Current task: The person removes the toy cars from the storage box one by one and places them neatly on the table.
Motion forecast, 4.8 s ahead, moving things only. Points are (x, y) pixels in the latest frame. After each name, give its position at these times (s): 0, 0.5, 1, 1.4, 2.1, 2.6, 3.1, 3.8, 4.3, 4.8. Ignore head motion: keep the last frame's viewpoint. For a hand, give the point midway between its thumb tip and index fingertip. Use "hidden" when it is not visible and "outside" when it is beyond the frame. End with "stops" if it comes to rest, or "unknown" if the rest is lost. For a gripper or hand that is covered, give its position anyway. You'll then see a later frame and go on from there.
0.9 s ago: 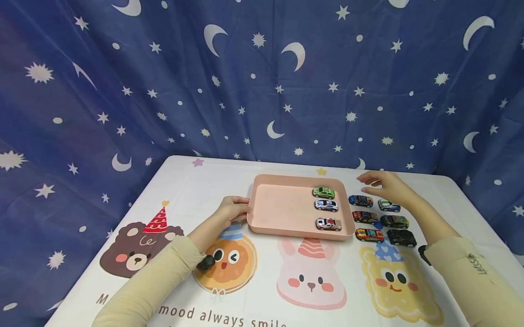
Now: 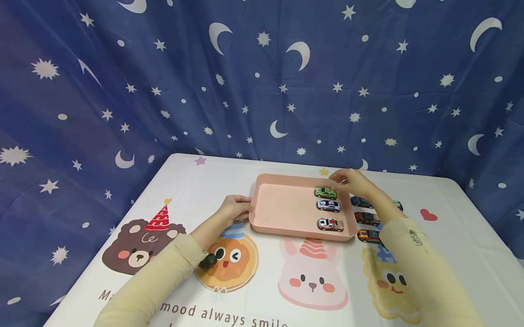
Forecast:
light green toy car: (326, 193) (325, 192) (325, 192) (326, 192) (326, 189) (327, 188) (331, 189) (349, 193) (370, 198) (392, 201)
right hand: (329, 183) (326, 190) (325, 194) (326, 192) (326, 189) (327, 189) (331, 189) (349, 193) (367, 197) (387, 202)

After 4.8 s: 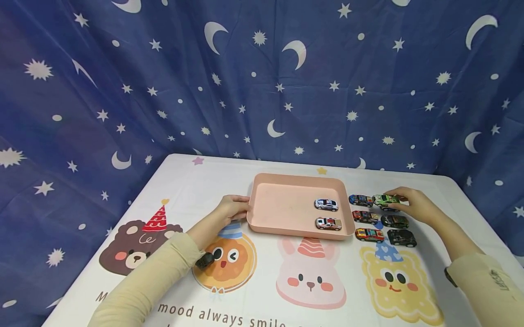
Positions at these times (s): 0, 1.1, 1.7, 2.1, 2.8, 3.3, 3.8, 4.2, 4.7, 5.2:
light green toy car: (390, 200) (420, 209) stops
right hand: (384, 201) (418, 209) (417, 210) (417, 211) (417, 207) (408, 197) (391, 196) (371, 196) (340, 197) (324, 199)

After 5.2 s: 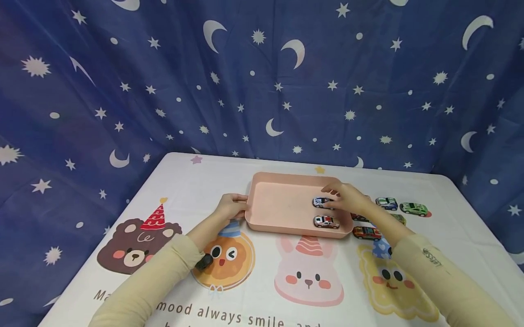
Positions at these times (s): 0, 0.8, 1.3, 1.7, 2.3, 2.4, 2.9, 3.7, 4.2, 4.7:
white and blue toy car: (324, 203) (324, 202) (323, 202) (323, 200) (325, 200) (326, 200) (336, 201) (352, 201) (366, 206) (383, 211)
right hand: (322, 198) (321, 204) (320, 204) (320, 202) (322, 201) (323, 201) (331, 201) (348, 203) (361, 207) (377, 211)

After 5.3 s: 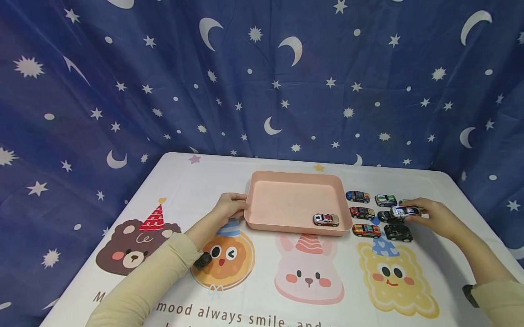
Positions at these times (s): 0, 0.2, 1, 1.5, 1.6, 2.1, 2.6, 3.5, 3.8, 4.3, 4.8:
white and blue toy car: (408, 212) (417, 215) (425, 219) (421, 219) stops
right hand: (402, 212) (409, 215) (421, 220) (419, 221) (418, 221) (418, 221) (419, 220) (403, 209) (390, 209) (367, 206) (347, 209)

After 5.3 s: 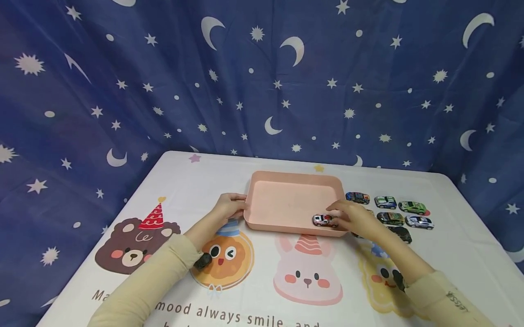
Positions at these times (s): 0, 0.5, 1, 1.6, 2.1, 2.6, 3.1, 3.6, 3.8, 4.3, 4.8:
white and red toy car: (325, 220) (325, 220) (325, 220) (324, 220) (333, 215) (343, 214) (364, 216) (388, 220) (399, 223) (422, 227) (432, 232)
right hand: (330, 215) (324, 220) (325, 221) (324, 221) (334, 215) (343, 216) (363, 218) (386, 222) (398, 223) (419, 228) (430, 233)

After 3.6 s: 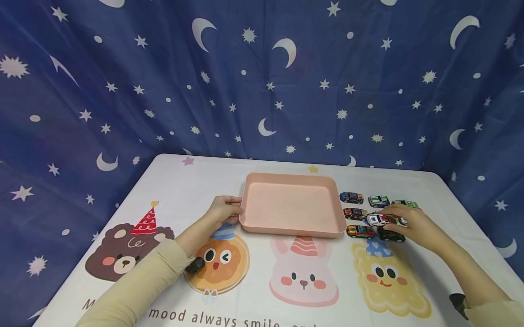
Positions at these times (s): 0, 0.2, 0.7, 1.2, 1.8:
white and red toy car: (382, 220) (393, 222) (415, 226) (425, 230) (424, 236)
right hand: (380, 221) (391, 222) (412, 227) (423, 232) (424, 237)

